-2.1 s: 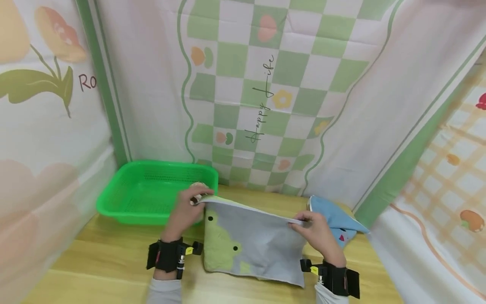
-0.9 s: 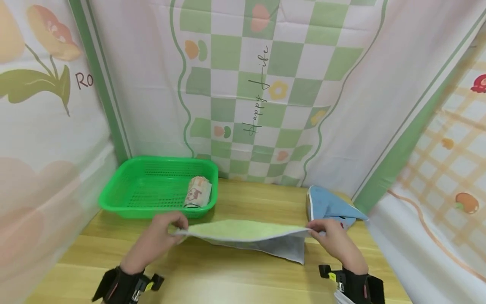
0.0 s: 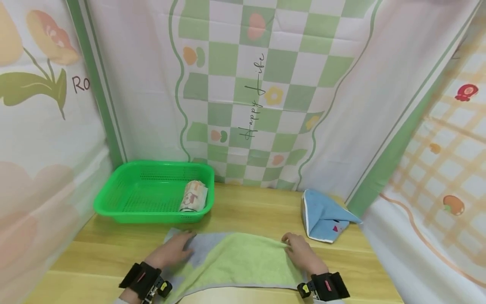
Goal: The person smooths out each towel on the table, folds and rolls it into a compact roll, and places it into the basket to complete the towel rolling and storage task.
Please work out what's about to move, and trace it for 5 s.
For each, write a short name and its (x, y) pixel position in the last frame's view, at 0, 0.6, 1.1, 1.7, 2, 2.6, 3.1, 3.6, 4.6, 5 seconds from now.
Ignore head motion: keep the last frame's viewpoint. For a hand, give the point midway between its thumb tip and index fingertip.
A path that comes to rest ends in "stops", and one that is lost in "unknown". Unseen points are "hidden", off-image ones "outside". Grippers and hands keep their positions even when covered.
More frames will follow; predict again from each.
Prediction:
right hand: (293, 248) (286, 264) (292, 251) (288, 265) (285, 274) (297, 230) (281, 273) (277, 275) (286, 281) (300, 263)

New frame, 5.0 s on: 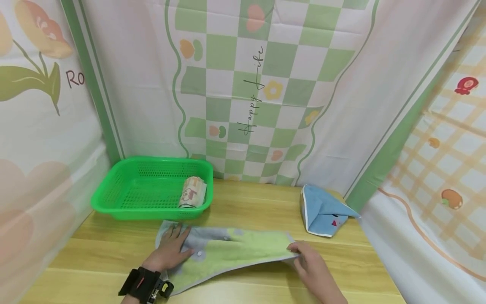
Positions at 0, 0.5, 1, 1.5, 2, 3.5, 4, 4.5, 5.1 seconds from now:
grey and green frog towel: (226, 251) (228, 257) (233, 261) (235, 260) (237, 261) (237, 263) (238, 249) (236, 253) (236, 261)
left hand: (199, 241) (199, 245) (199, 259) (196, 241) (196, 241) (196, 225) (192, 214) (189, 230) (180, 275)
right hand: (300, 259) (290, 264) (290, 248) (286, 264) (288, 261) (297, 233) (307, 227) (307, 245) (309, 284)

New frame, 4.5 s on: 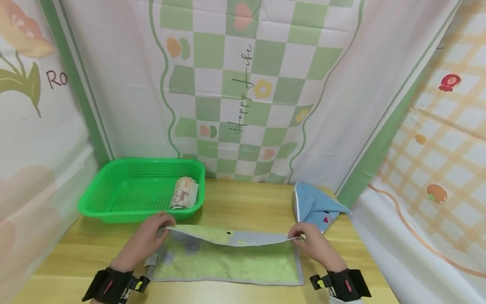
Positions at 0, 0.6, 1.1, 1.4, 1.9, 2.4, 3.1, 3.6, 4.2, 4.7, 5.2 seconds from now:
grey and green frog towel: (228, 253) (228, 261) (229, 262) (229, 265) (228, 264) (227, 263) (231, 262) (238, 255) (243, 249) (245, 249) (251, 252)
left hand: (180, 232) (171, 277) (174, 276) (177, 282) (193, 253) (194, 256) (196, 262) (205, 250) (212, 240) (213, 242) (220, 245)
right hand: (299, 243) (301, 281) (305, 284) (302, 288) (281, 259) (277, 260) (281, 259) (286, 254) unknown

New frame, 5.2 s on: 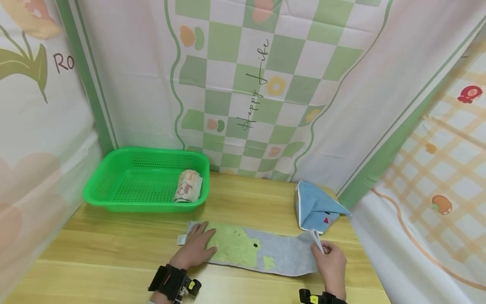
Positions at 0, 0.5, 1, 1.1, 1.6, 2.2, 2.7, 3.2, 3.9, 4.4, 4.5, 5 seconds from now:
grey and green frog towel: (254, 250) (254, 249) (247, 249) (246, 249) (231, 247) (223, 237) (216, 239) (215, 241) (214, 242) (222, 236) (224, 233) (234, 227)
left hand: (223, 241) (228, 236) (240, 231) (242, 230) (244, 235) (224, 225) (197, 228) (194, 229) (193, 228) (225, 244) (235, 252) (243, 261)
right hand: (325, 247) (311, 230) (284, 224) (275, 224) (239, 237) (234, 237) (243, 244) (243, 246) (241, 251) (244, 255) (244, 255) (250, 251)

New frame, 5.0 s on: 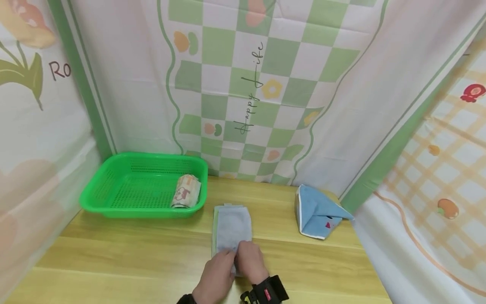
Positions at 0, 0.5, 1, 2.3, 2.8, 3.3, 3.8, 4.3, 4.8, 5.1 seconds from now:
grey and green frog towel: (232, 232) (232, 232) (235, 228) (233, 225) (228, 225) (228, 231) (230, 228) (230, 236) (230, 231) (225, 241)
left hand: (240, 267) (235, 269) (232, 253) (229, 243) (231, 237) (233, 242) (236, 230) (239, 230) (236, 228) (235, 234)
right hand: (247, 257) (244, 266) (241, 259) (240, 242) (240, 242) (240, 236) (241, 235) (244, 230) stops

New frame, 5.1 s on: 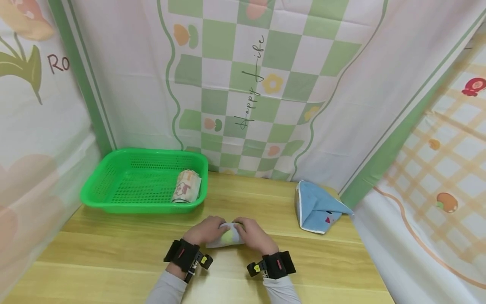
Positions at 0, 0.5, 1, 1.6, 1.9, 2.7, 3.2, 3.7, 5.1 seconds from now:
grey and green frog towel: (226, 236) (226, 236) (226, 237) (171, 163) (169, 171) (172, 183) (165, 186) stops
blue towel with white trim: (320, 207) (320, 207) (320, 207) (320, 207) (320, 207) (321, 204) (317, 205) (296, 213) (256, 220)
left hand: (236, 229) (237, 231) (234, 241) (180, 162) (175, 173) (178, 178) (201, 178) (238, 203) (237, 230)
right hand: (241, 225) (238, 238) (237, 232) (267, 210) (289, 212) (317, 217) (309, 222) (285, 227) (249, 236)

